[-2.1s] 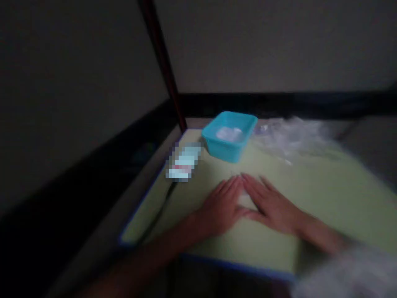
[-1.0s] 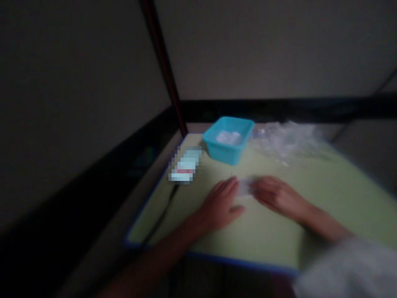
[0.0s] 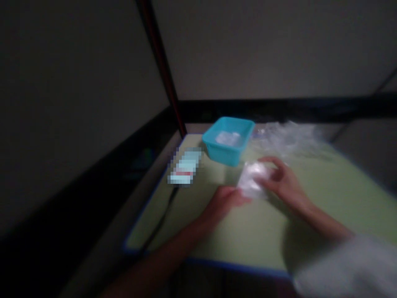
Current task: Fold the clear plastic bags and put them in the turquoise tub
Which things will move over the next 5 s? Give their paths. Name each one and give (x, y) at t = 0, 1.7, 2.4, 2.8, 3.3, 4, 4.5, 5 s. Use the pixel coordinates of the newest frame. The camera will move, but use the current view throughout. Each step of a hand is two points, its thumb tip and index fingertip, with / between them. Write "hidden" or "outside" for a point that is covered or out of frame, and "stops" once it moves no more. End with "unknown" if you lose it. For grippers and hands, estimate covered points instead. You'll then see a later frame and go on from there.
small folded clear plastic bag: (254, 180) hidden (254, 171) (247, 176) (246, 180) (251, 181) stops
turquoise plastic tub: (228, 141) (261, 174) (262, 177) (263, 178) (266, 182) (270, 187) (270, 188) (267, 185)
left hand: (246, 190)/(248, 198) (228, 179)/(230, 175) (234, 181)/(235, 179) (236, 180)/(237, 178) (236, 184)/(235, 182) (236, 187)/(236, 183) (236, 187)/(238, 183) (231, 185)/(233, 182)

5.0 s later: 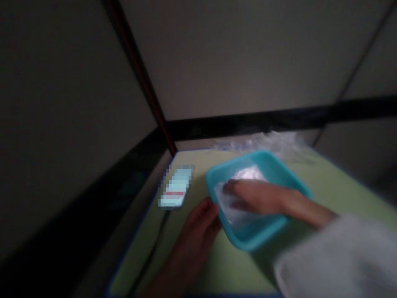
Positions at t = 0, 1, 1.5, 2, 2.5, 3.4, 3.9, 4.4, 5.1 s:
small folded clear plastic bag: (241, 195) (237, 191) (222, 171) (218, 160) stops
turquoise plastic tub: (256, 199) (248, 192) (225, 168) (218, 161) stops
large clear plastic bag: hidden hidden (269, 152) (271, 152) (271, 152) (250, 209) (256, 203) (256, 198) (255, 204)
left hand: (223, 204)/(225, 199) (218, 196)/(221, 194) (205, 179)/(203, 180) (198, 173)/(198, 173) unknown
right hand: (232, 206)/(223, 197) (257, 193)/(243, 198) (280, 153)/(271, 154) (274, 168)/(273, 170) (283, 158)/(279, 162) (260, 183)/(255, 175) (258, 181)/(257, 172) (274, 164)/(272, 164) (279, 173)/(279, 155)

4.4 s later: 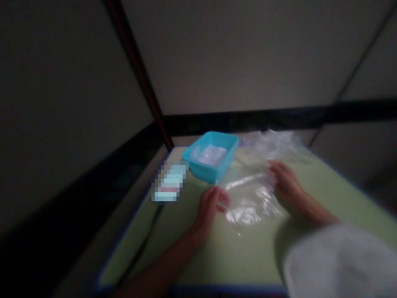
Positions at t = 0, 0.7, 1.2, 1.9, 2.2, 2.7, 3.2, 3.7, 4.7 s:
large clear plastic bag: (249, 195) (248, 201) (243, 204) (237, 199) (235, 191) (248, 188) (245, 204) (251, 203) (251, 198)
left hand: (223, 187)/(226, 198) (225, 199)/(218, 184) (223, 204)/(216, 174) (213, 196)/(210, 175) (222, 201)/(220, 184) (234, 186)/(234, 194) (214, 182)/(213, 189) (221, 197)/(225, 188) (219, 188)/(219, 181)
right hand: (268, 162)/(267, 163) (273, 171)/(274, 154) (256, 186)/(256, 168) (252, 224)/(247, 223) (253, 204)/(251, 209) (264, 185)/(262, 190) (268, 167)/(266, 166) (264, 172)/(262, 173) (267, 181)/(264, 175)

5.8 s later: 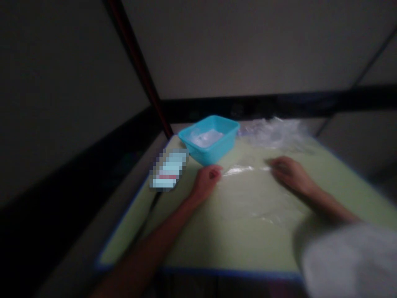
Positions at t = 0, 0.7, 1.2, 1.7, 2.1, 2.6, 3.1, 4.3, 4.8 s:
left hand: (219, 175)/(224, 171) (218, 182)/(227, 177) (230, 182)/(228, 162) (236, 179)/(240, 163) (240, 194)/(253, 182) (235, 188)/(244, 172) (231, 184)/(236, 178) (240, 186)/(256, 180) (226, 184)/(234, 170)
right hand: (273, 170)/(271, 166) (273, 170)/(268, 167) (267, 168)/(260, 164) (268, 163)/(264, 162) (269, 155)/(262, 151) (267, 160)/(262, 155) (260, 173)/(255, 158) (264, 161)/(260, 148) (258, 177)/(250, 169)

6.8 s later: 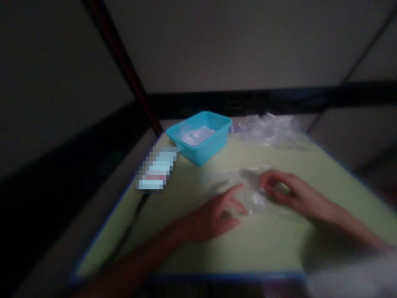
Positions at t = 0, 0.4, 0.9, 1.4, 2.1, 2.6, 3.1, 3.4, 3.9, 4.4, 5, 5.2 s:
large clear plastic bag: (249, 191) (247, 192) (246, 192) (245, 191) (245, 192) (242, 192) (243, 215) (238, 227) (238, 228) (238, 228) (242, 221) (241, 219)
left hand: (238, 225)/(244, 186) (236, 219)/(242, 185) (236, 214)/(239, 183) (246, 251)/(257, 209) (246, 257)/(258, 219) (237, 230)/(246, 207) outside/(272, 251) (236, 211)/(244, 192) (226, 196)/(232, 180) (229, 203)/(239, 191) (224, 190)/(228, 176) (223, 186)/(224, 171)
right hand: (270, 192)/(264, 190) (261, 201)/(256, 196) (257, 194)/(251, 170) (260, 189)/(252, 168) (265, 186)/(255, 167) (269, 182)/(256, 166) (256, 195)/(237, 180) (268, 188)/(249, 177) (271, 179)/(257, 168) (260, 180)/(252, 161) (252, 178)/(243, 164) (258, 173)/(248, 160)

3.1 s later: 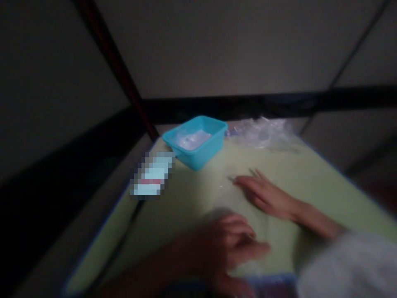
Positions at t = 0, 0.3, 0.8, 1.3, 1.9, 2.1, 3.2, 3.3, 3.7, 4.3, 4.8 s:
large clear plastic bag: (241, 219) (236, 232) (236, 233) (236, 232) (240, 225) (239, 223) (243, 221) stops
left hand: outside/(271, 254) (234, 215)/(241, 195) (224, 200)/(229, 183) (227, 207)/(236, 194) (222, 194)/(225, 180) (220, 190)/(221, 175) (229, 201)/(227, 178) (230, 203)/(230, 178) (237, 223)/(237, 190) (244, 242)/(250, 198) outside/(281, 263)
right hand: (253, 198)/(234, 184) (264, 191)/(246, 181) (267, 182)/(253, 171) (257, 183)/(248, 164) (248, 181)/(239, 168) (255, 175)/(244, 163) (247, 195)/(238, 171) (247, 195)/(238, 171) (247, 210)/(237, 181) (252, 212)/(240, 185) (254, 195)/(244, 173)

